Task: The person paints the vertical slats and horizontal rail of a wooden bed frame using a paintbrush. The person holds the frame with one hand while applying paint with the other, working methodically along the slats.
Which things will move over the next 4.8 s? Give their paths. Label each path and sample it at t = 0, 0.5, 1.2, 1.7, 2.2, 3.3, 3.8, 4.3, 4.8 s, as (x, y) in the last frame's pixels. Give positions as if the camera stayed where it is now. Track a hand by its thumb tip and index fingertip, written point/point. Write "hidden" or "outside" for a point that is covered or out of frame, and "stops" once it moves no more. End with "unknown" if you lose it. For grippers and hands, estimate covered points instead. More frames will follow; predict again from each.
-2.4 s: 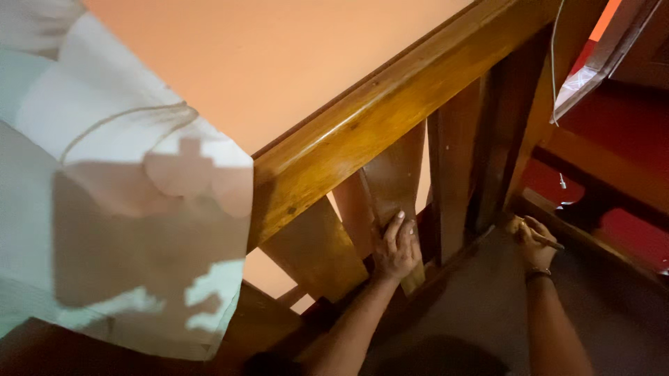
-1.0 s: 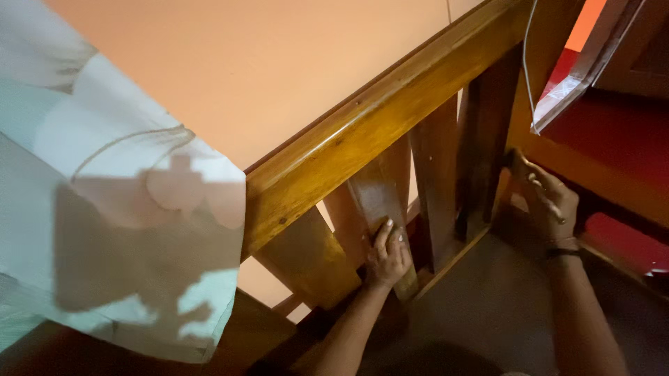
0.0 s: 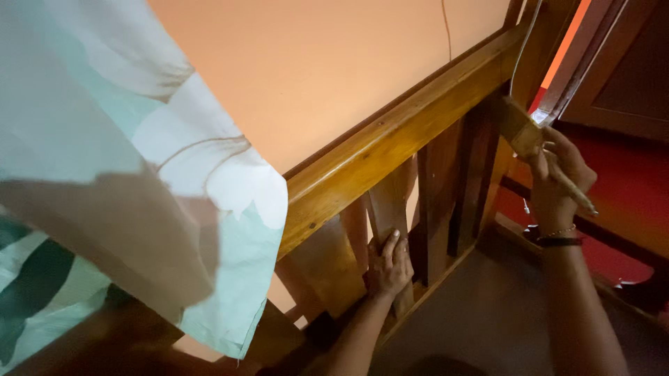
wooden-handled paintbrush: (541, 155) (502, 186) (467, 207) (429, 251) (405, 296) (440, 217) (514, 106) (425, 81) (424, 84)
left hand: (404, 248)/(402, 239) (402, 251)/(400, 242) (403, 247)/(403, 232) (364, 266)/(364, 244) (328, 229)/(317, 152) (331, 233)/(315, 179) (331, 234)/(311, 169) (332, 236)/(308, 180) (331, 234)/(314, 174)
right hand: (537, 143)/(544, 130) (509, 185)/(511, 163) (462, 203)/(466, 179) (420, 241)/(422, 222) (393, 291)/(395, 264) (438, 215)/(435, 186) (491, 89)/(494, 69) (400, 85)/(406, 75) (398, 99)/(405, 100)

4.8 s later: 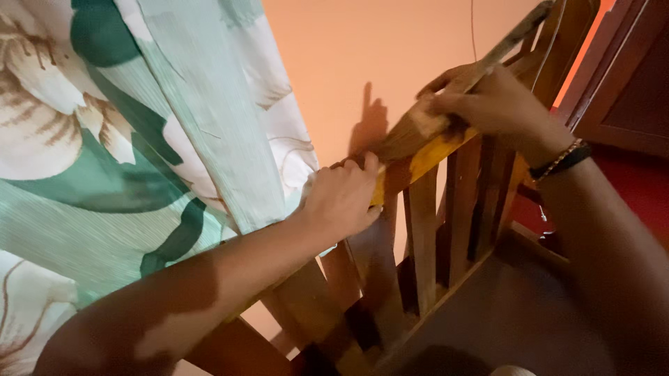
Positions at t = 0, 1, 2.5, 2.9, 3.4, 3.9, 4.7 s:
wooden-handled paintbrush: (452, 94) (540, 78) (529, 83) (548, 89) (441, 208) (442, 218) (475, 216)
left hand: (375, 211)/(360, 163) (372, 216)/(368, 152) (371, 215)/(370, 152) (372, 213)/(369, 151) (367, 215)/(369, 150) (365, 213)/(366, 152) (395, 187)/(368, 151)
right hand: (432, 105)/(435, 106) (521, 73)/(527, 68) (522, 87)/(511, 85) (536, 84)/(533, 78) (445, 204)/(441, 187) (442, 212)/(436, 199) (476, 217)/(466, 202)

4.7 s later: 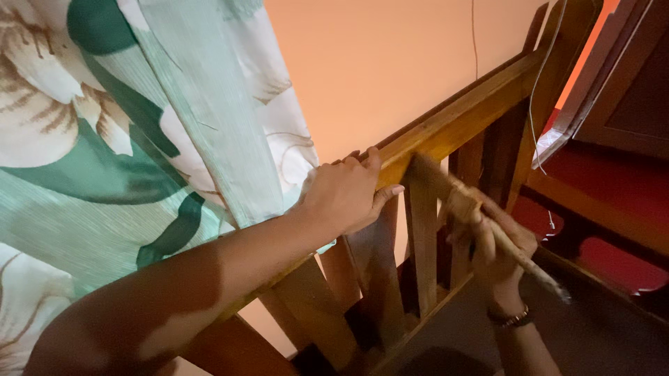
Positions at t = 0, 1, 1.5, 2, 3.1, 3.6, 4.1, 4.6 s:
wooden-handled paintbrush: (479, 217) (423, 277) (413, 285) (425, 284) (429, 207) (407, 228) (464, 227) (455, 247)
left hand: (397, 187)/(369, 150) (405, 196)/(367, 149) (402, 188)/(366, 148) (392, 170)/(382, 149) (360, 128)/(385, 142) (358, 126)/(385, 145) (382, 150)/(386, 135) (391, 190)/(378, 141)
right hand: (480, 218)/(469, 203) (417, 272)/(411, 263) (409, 278)/(405, 262) (404, 274)/(404, 250) (385, 201)/(381, 209) (369, 216)/(365, 210) (434, 209)/(430, 200) (432, 233)/(427, 223)

